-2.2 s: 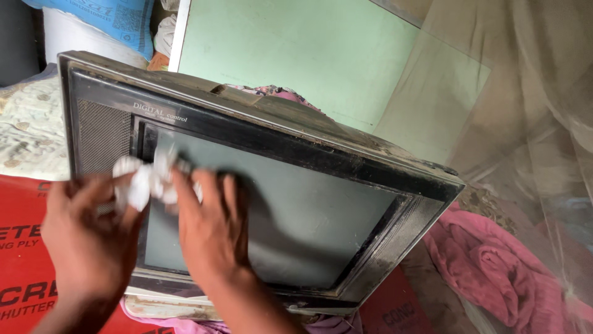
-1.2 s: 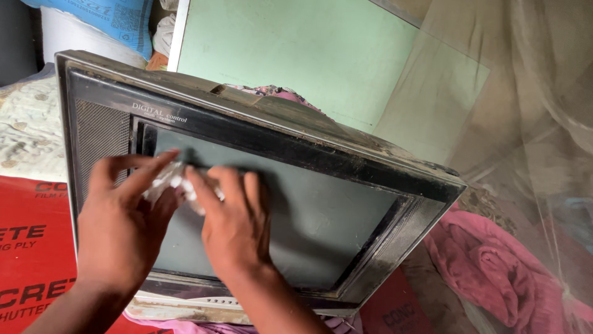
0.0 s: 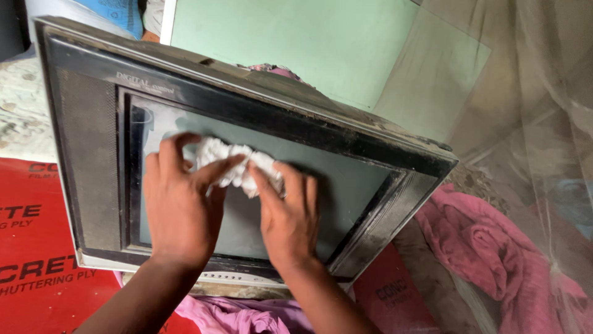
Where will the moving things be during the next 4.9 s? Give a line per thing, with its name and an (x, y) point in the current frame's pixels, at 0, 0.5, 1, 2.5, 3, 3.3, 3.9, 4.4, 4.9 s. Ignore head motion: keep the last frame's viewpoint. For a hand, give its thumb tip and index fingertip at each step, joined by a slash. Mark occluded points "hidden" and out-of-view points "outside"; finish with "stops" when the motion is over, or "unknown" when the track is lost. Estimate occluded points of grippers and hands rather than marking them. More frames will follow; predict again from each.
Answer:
crumpled white tissue: (237, 165) (242, 185) (274, 196) (339, 171) (327, 222) (355, 176) (336, 225) (344, 202) (339, 208)
left hand: (221, 187)/(240, 157) (230, 202)/(239, 176) (264, 216)/(278, 187) (324, 185)/(341, 161) (312, 233)/(325, 215) (331, 188)/(349, 168) (321, 236)/(333, 220) (327, 208)/(342, 192) (322, 219)/(338, 200)
right hand: (267, 195)/(251, 171) (275, 197)/(259, 184) (298, 210)/(290, 194) (362, 186)/(359, 166) (342, 234)/(343, 217) (373, 191)/(373, 173) (343, 242)/(347, 226) (355, 217)/(357, 201) (352, 222)/(353, 207)

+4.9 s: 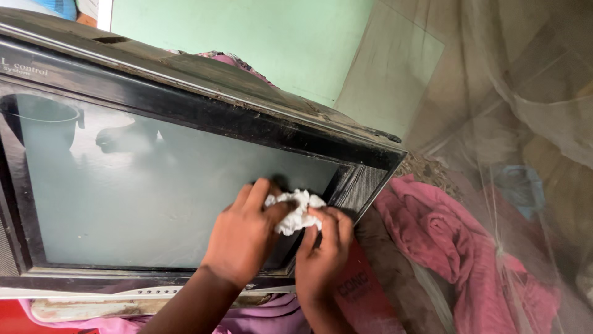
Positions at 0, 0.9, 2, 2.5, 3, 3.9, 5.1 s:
crumpled white tissue: (296, 211) (307, 184) (301, 199) (299, 208) (255, 218) (157, 201) (281, 245)
left hand: (277, 224)/(295, 202) (281, 203)/(304, 171) (276, 222)/(290, 190) (273, 227)/(292, 202) (237, 239)/(240, 210) (152, 223)/(138, 194) (266, 257)/(278, 238)
right hand: (312, 226)/(313, 210) (326, 201)/(328, 182) (321, 210)/(321, 192) (314, 223)/(319, 202) (260, 235)/(276, 209) (186, 217)/(177, 198) (291, 256)/(292, 245)

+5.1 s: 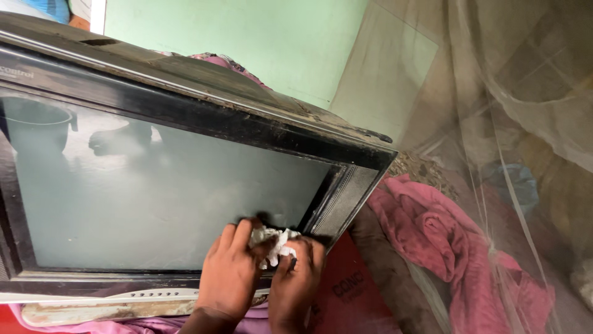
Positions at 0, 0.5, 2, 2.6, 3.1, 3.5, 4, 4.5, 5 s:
crumpled white tissue: (276, 244) (275, 245) (157, 266) (231, 252) (244, 250) (155, 252) (174, 253) (280, 253) (291, 230)
left hand: (261, 256)/(273, 237) (259, 258)/(266, 245) (128, 288)/(149, 254) (221, 262)/(213, 253) (238, 264)/(226, 252) (140, 263)/(130, 263) (161, 257)/(143, 263) (269, 268)/(259, 255) (275, 243)/(268, 233)
right hand: (286, 255)/(287, 244) (284, 258)/(288, 246) (184, 271)/(189, 258) (245, 261)/(247, 250) (253, 262)/(263, 249) (172, 261)/(185, 250) (196, 256)/(210, 247) (285, 258)/(297, 253) (295, 238)/(313, 229)

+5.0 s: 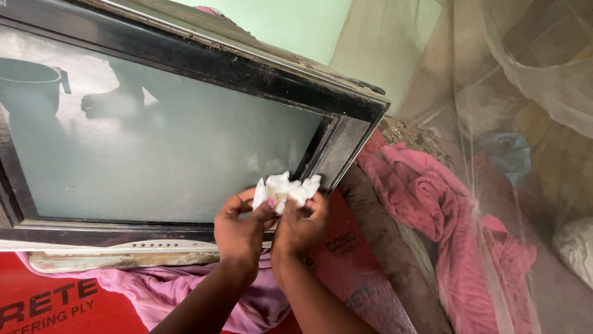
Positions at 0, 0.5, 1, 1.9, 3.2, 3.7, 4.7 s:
crumpled white tissue: (285, 190) (250, 190) (213, 179) (195, 175) (194, 152) (229, 147) (135, 137)
left hand: (270, 201)/(263, 193) (229, 200)/(217, 192) (193, 192)/(188, 178) (183, 197)/(170, 171) (186, 169)/(174, 135) (226, 176)/(227, 133) (120, 160)/(120, 120)
right hand: (289, 198)/(307, 191) (263, 197)/(277, 188) (230, 192)/(240, 183) (215, 191)/(215, 186) (206, 187)/(211, 143) (249, 169)/(249, 141) (150, 167)/(148, 119)

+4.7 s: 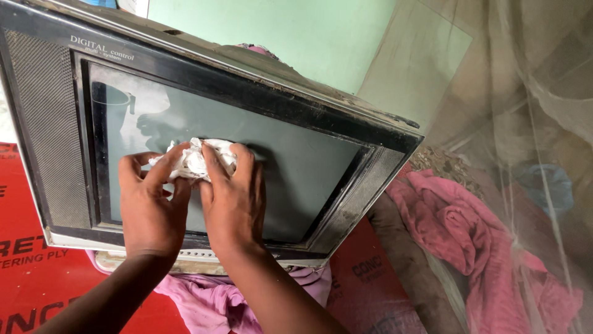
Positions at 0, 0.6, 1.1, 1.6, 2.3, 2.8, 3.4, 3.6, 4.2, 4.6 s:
crumpled white tissue: (196, 161) (288, 159) (228, 149) (194, 149) (205, 149) (147, 167) (120, 102) (116, 121) (112, 133) (114, 107)
left hand: (182, 180)/(185, 146) (285, 183)/(289, 147) (210, 170)/(224, 135) (183, 170)/(193, 131) (191, 173)/(209, 130) (135, 181)/(151, 148) (120, 124)/(123, 80) (119, 149)/(117, 108) (103, 153)/(109, 114) (101, 131)/(95, 87)
right hand: (205, 185)/(207, 146) (295, 175)/(304, 152) (237, 176)/(243, 133) (216, 167)/(207, 143) (200, 177)/(219, 144) (165, 180)/(161, 165) (146, 123)/(130, 94) (139, 165)/(126, 122) (145, 153)/(135, 126) (140, 117)/(123, 94)

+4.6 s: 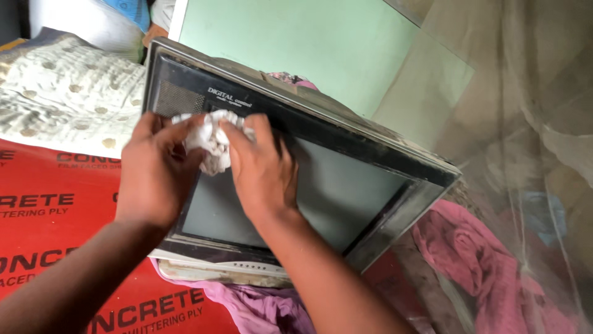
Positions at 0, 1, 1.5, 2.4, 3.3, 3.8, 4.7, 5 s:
crumpled white tissue: (213, 135) (196, 108) (173, 182) (198, 136) (240, 168) (301, 170) (221, 144) (256, 152)
left hand: (201, 155)/(201, 118) (177, 120)/(184, 88) (171, 192)/(165, 180) (199, 155)/(191, 129) (230, 184)/(235, 155) (294, 181)/(301, 152) (215, 158)/(209, 128) (261, 181)/(256, 134)
right hand: (231, 144)/(222, 125) (220, 136)/(222, 99) (198, 201)/(188, 172) (227, 153)/(214, 125) (263, 188)/(250, 165) (310, 192)/(312, 165) (243, 174)/(235, 136) (272, 174)/(270, 149)

